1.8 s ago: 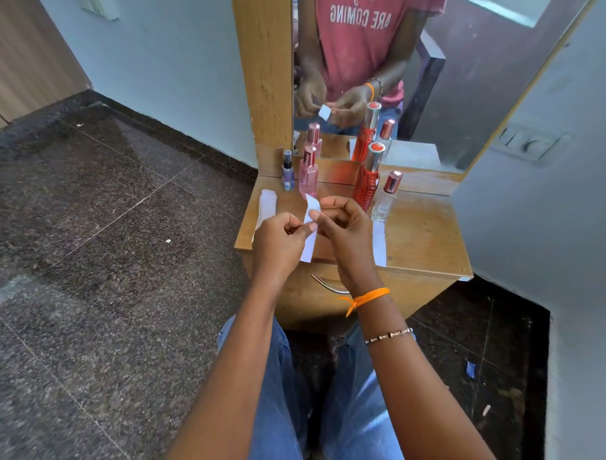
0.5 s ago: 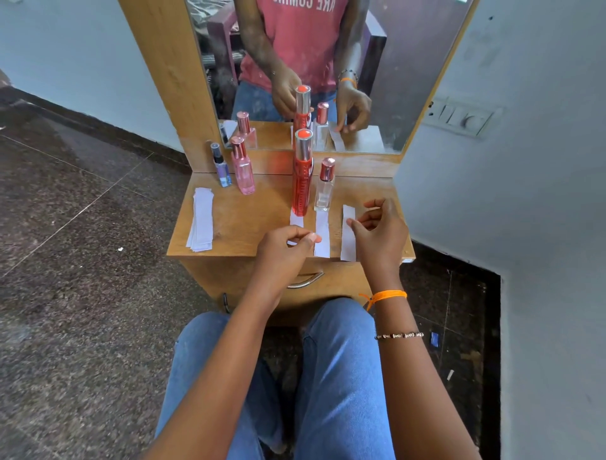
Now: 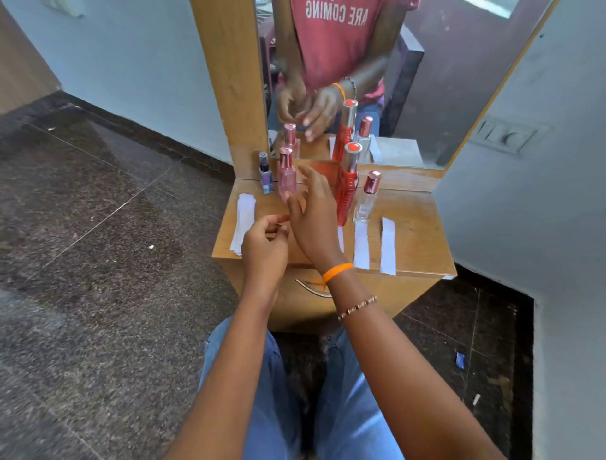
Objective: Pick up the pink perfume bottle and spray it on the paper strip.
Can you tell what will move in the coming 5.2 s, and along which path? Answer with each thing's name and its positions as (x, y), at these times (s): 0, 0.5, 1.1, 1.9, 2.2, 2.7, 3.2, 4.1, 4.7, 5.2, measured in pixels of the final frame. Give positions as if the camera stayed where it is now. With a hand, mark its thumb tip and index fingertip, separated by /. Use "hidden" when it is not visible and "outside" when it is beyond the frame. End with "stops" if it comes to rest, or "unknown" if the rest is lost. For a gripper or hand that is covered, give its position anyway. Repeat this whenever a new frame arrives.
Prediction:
pink perfume bottle: (287, 181) (295, 200) (335, 237) (356, 255) (364, 254) (377, 249) (394, 248) (432, 238) (443, 239) (431, 255)
metallic pink perfume cap: (286, 157) (296, 176) (345, 216) (374, 215) (404, 208) (420, 244) hidden hidden hidden hidden
left hand: (284, 222)/(292, 215) (268, 212)/(276, 195) (349, 239)/(338, 220) (355, 224)/(378, 232) (370, 231)/(382, 225) (385, 241)/(386, 220) (404, 237)/(401, 217) (379, 231)/(393, 213) (386, 237)/(390, 213) (379, 236)/(385, 244)
right hand: (294, 197)/(298, 169) (291, 206)/(293, 199) (348, 166)/(350, 173) (376, 204)/(370, 188) (414, 199)/(405, 188) (415, 241)/(417, 230) (422, 246)/(415, 243) (418, 250)/(445, 222) (438, 247)/(454, 219) (442, 239)/(435, 215)

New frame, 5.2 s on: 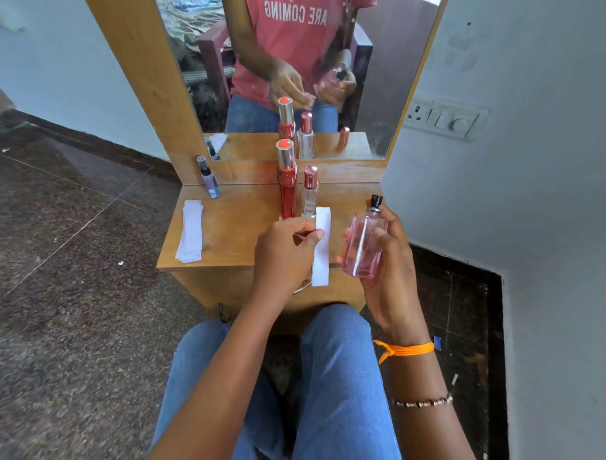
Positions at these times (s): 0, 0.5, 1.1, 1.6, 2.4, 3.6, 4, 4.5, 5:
white paper strip: (322, 247) (305, 256) (310, 260) (312, 259) (338, 248) (339, 239) stops
pink perfume bottle: (365, 244) (345, 256) (333, 246) (335, 244) (374, 246) (359, 242) (326, 237) stops
metallic pink perfume cap: hidden hidden hidden hidden hidden hidden (366, 235) (336, 202) (332, 208)
left hand: (319, 229)/(322, 237) (303, 235)/(303, 220) (309, 244)/(310, 223) (310, 244)/(310, 222) (335, 232)/(331, 228) (353, 254)/(355, 215) (325, 246)/(321, 213) (322, 249)/(321, 214) (326, 245)/(327, 215)
right hand: (373, 227)/(366, 204) (327, 247)/(344, 203) (305, 249)/(312, 205) (309, 247)/(317, 203) (356, 252)/(368, 210) (343, 233)/(368, 205) (369, 241)/(357, 222) (338, 206)/(329, 188) (336, 205)/(337, 184)

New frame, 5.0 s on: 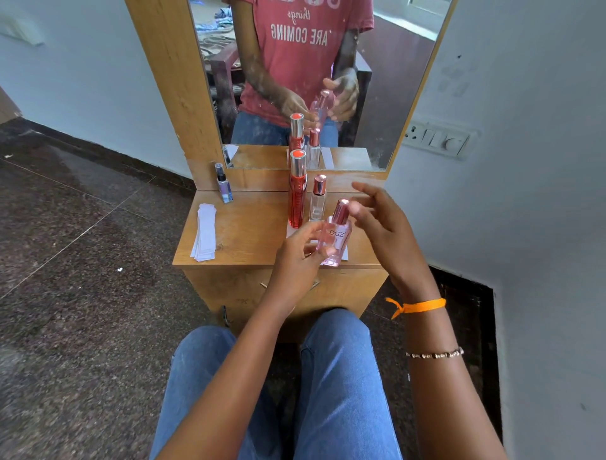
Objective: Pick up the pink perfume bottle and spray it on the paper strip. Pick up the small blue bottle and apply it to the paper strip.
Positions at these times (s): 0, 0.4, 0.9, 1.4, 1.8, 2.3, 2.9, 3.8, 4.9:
pink perfume bottle: (333, 240) (343, 227) (347, 203) (343, 206) stops
metallic pink perfume cap: (341, 212) (358, 198) (357, 182) (348, 186) stops
left hand: (334, 246)/(336, 218) (336, 238)/(337, 208) (305, 230)/(316, 215) (305, 232)/(316, 219) (232, 237)/(241, 228) (203, 231)/(197, 219) (203, 232)/(198, 218) (187, 236)/(199, 218) (205, 233)/(196, 220)
right hand: (345, 208)/(346, 190) (347, 228)/(356, 215) (342, 204)/(356, 204) (333, 209)/(354, 204) (239, 226)/(237, 230) (209, 222)/(209, 221) (209, 220)/(211, 210) (205, 245)/(206, 230) (217, 213)/(212, 220)

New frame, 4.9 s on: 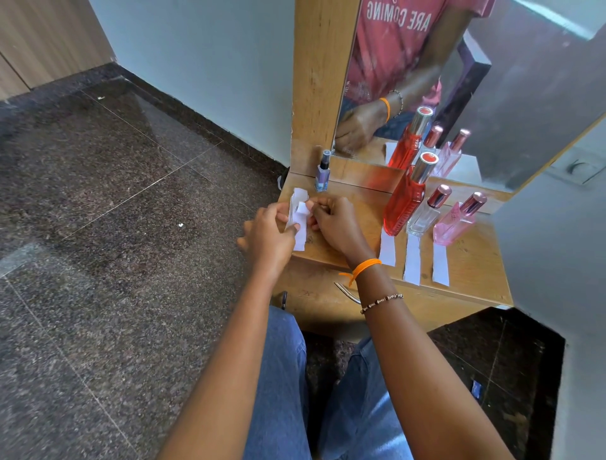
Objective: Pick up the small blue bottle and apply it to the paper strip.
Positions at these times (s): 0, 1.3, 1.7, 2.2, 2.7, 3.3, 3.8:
white paper strip: (301, 222) (341, 230) (338, 232) stops
small blue spray bottle: (323, 174) (323, 174) (323, 174) (327, 175) (343, 217) (341, 245) (336, 232)
small clear plastic cap: (326, 156) (326, 156) (326, 156) (334, 157) (356, 203) (363, 211) (372, 233)
left hand: (296, 221)/(289, 205) (335, 227)/(329, 211) (318, 219)/(333, 212) (302, 212)/(314, 194) (351, 218)/(360, 205) (353, 213)/(364, 238) (346, 216)/(358, 213)
right hand: (312, 203)/(304, 208) (348, 234)/(343, 225) (341, 216)/(339, 208) (327, 178)/(331, 182) (357, 188)/(363, 186) (366, 196)/(364, 199) (375, 237)/(369, 222)

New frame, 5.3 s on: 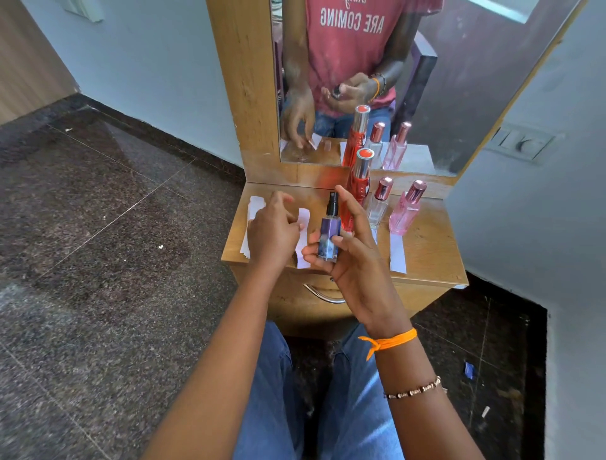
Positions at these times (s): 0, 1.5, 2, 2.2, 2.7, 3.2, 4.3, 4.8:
white paper strip: (303, 238) (315, 265) (316, 269) (317, 271) (312, 265) (304, 253) (319, 238) (319, 238)
small blue spray bottle: (329, 233) (342, 250) (342, 253) (343, 255) (370, 244) (330, 244) (356, 258) (363, 258)
left hand: (296, 219)/(293, 201) (323, 244)/(321, 226) (326, 248)/(323, 230) (326, 252)/(325, 233) (311, 249)/(307, 236) (300, 242)/(295, 226) (316, 220)/(309, 204) (327, 252)/(344, 236)
right hand: (328, 238)/(330, 189) (324, 255)/(324, 227) (324, 256)/(324, 231) (325, 258)/(324, 236) (350, 242)/(359, 224) (324, 245)/(320, 231) (337, 252)/(340, 246) (329, 253)/(336, 256)

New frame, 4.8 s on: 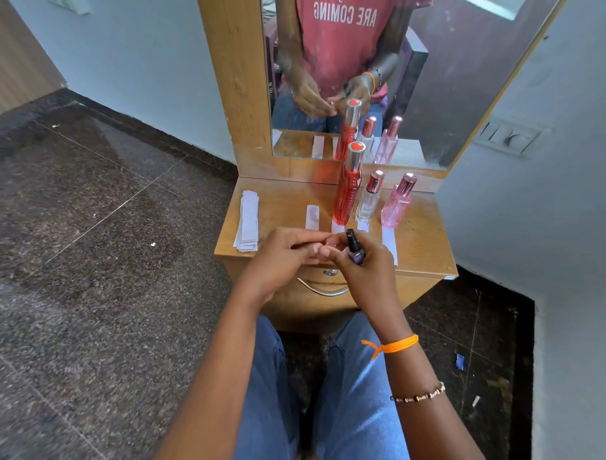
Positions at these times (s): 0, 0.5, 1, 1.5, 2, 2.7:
small blue spray bottle: (355, 249) (350, 259) (341, 261) (347, 263) (342, 254) (309, 201)
small clear plastic cap: (320, 245) (317, 225) (326, 226) (337, 239) (338, 230) (309, 184)
left hand: (320, 245)/(337, 228) (320, 225)/(327, 215) (326, 223)/(328, 215) (323, 220)/(337, 223) (296, 216)/(311, 208) (284, 223)/(295, 214)
right hand: (321, 246)/(329, 248) (335, 264)/(344, 237) (328, 265)/(339, 223) (328, 258)/(334, 228) (334, 253)/(341, 223) (321, 188)/(304, 184)

